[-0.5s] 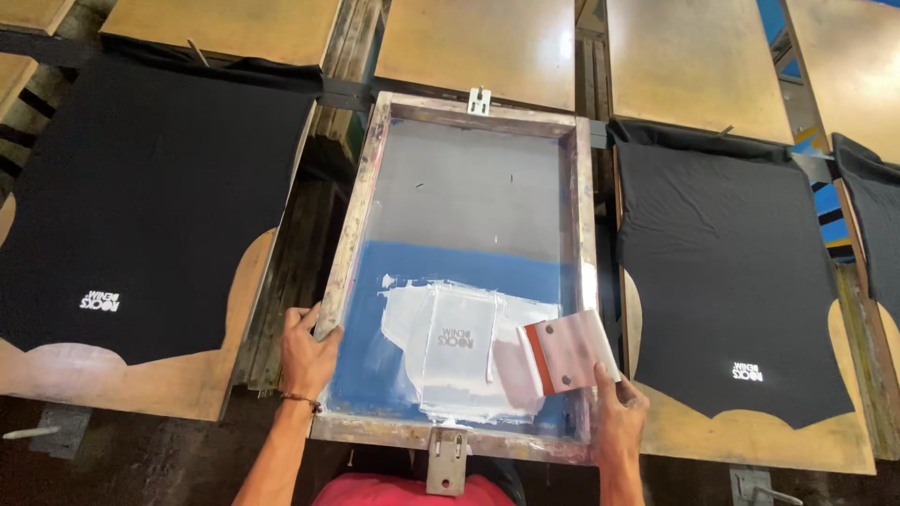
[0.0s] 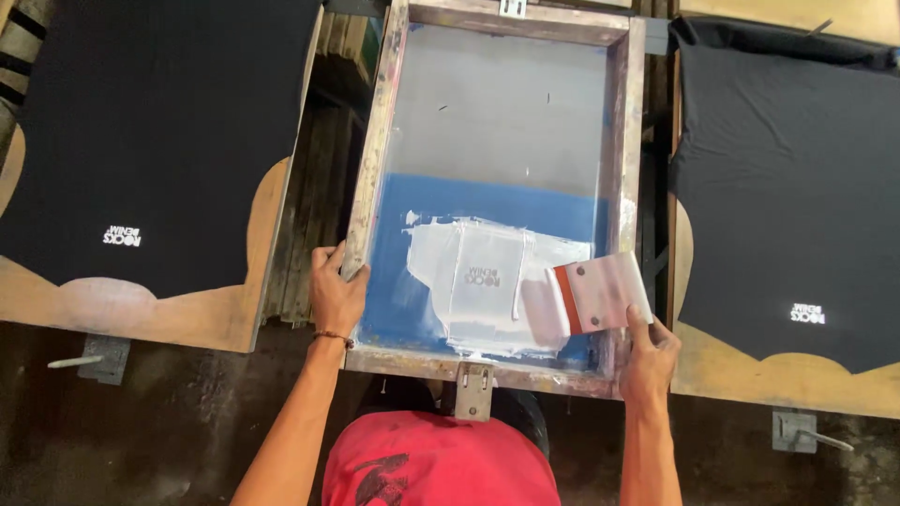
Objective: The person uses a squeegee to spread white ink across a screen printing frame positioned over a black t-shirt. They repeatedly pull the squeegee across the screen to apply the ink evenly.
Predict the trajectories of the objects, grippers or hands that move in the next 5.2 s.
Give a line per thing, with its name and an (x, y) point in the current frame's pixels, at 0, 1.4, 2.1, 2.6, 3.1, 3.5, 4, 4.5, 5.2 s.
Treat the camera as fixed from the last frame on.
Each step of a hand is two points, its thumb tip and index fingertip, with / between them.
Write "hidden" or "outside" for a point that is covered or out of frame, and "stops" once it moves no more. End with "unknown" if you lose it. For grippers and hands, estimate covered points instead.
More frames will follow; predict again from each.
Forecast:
squeegee with red-striped blade: (598, 294) (482, 267) (490, 256) (482, 302) (481, 296) (491, 256) (481, 314) (492, 238) (483, 334)
left hand: (365, 268)/(344, 244) (453, 286)/(459, 267) (463, 266)/(466, 253) (460, 304)/(460, 288) (451, 312)/(454, 302) (467, 262)/(464, 252) (446, 331)/(457, 304) (463, 242)/(469, 230) (451, 343)/(458, 319)
right hand: (623, 306)/(625, 307) (514, 289)/(510, 274) (522, 279)/(519, 263) (510, 316)/(511, 299) (515, 320)/(510, 307) (524, 274)/(521, 259) (509, 339)/(509, 319) (519, 255)/(520, 240) (512, 348)/(512, 332)

